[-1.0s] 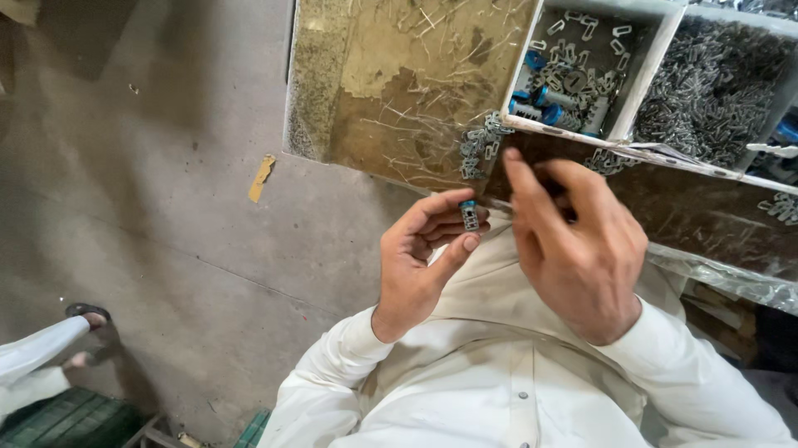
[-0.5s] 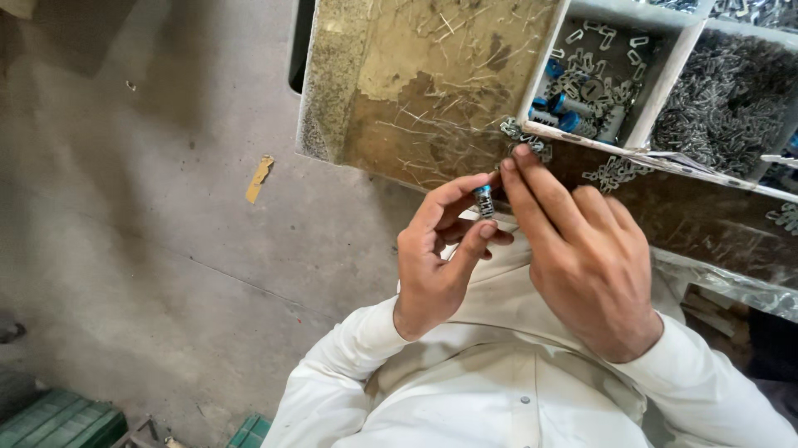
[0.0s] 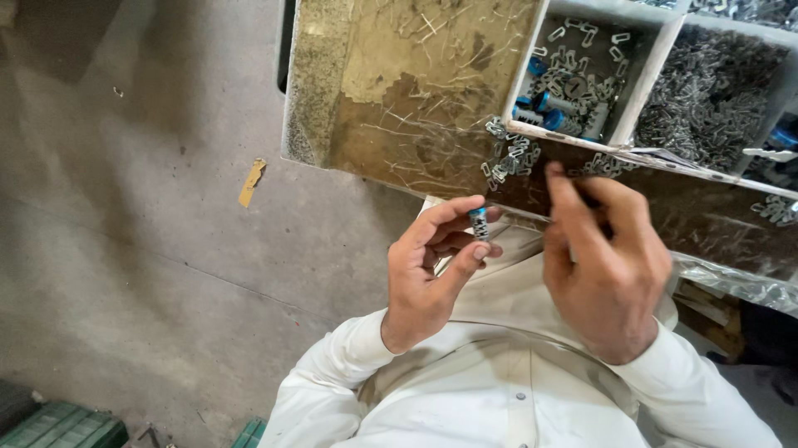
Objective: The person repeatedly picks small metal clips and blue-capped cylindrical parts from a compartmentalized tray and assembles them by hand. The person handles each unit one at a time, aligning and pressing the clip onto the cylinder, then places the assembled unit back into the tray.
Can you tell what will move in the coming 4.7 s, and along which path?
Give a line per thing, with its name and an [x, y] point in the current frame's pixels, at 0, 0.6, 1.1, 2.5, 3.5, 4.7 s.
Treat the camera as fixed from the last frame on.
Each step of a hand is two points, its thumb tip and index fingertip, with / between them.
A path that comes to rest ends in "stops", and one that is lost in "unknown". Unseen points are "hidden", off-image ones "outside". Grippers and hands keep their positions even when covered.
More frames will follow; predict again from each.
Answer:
blue-capped metal lock cylinder: [480, 224] [494, 225] [499, 225] [594, 272] [633, 285] [630, 283]
left hand: [480, 245]/[473, 201] [497, 249]/[492, 202] [501, 250]/[494, 203] [593, 298]/[600, 246] [622, 310]/[633, 260] [617, 308]/[637, 257]
right hand: [561, 215]/[551, 168] [538, 224]/[536, 196] [543, 224]/[548, 206] [730, 274]/[748, 249] [655, 292]/[678, 283] [641, 292]/[659, 277]

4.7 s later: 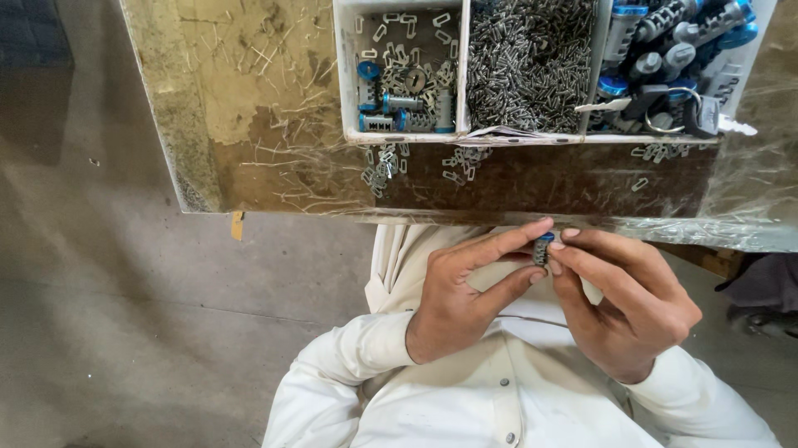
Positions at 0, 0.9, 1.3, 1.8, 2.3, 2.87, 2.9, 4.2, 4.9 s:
blue-capped metal lock cylinder: [542, 249] [558, 247] [545, 248] [529, 245] [506, 242] [400, 225] [405, 227] [455, 233] [501, 237]
small flat metal clip: [640, 184] [574, 246] hidden hidden hidden hidden hidden hidden hidden
small flat metal clip: hidden hidden hidden hidden hidden hidden hidden [483, 223] [509, 246]
left hand: [536, 276]/[544, 221] [551, 276]/[558, 219] [541, 280]/[542, 225] [524, 274]/[530, 218] [496, 270]/[498, 217] [409, 250]/[396, 202] [415, 252]/[403, 203] [461, 261]/[452, 207] [499, 264]/[498, 208]
right hand: [558, 255]/[565, 238] [584, 248]/[604, 239] [569, 253]/[591, 238] [542, 256]/[555, 244] [532, 247]/[525, 227] [449, 231]/[436, 212] [453, 232]/[444, 216] [495, 228]/[498, 216] [517, 248]/[521, 234]

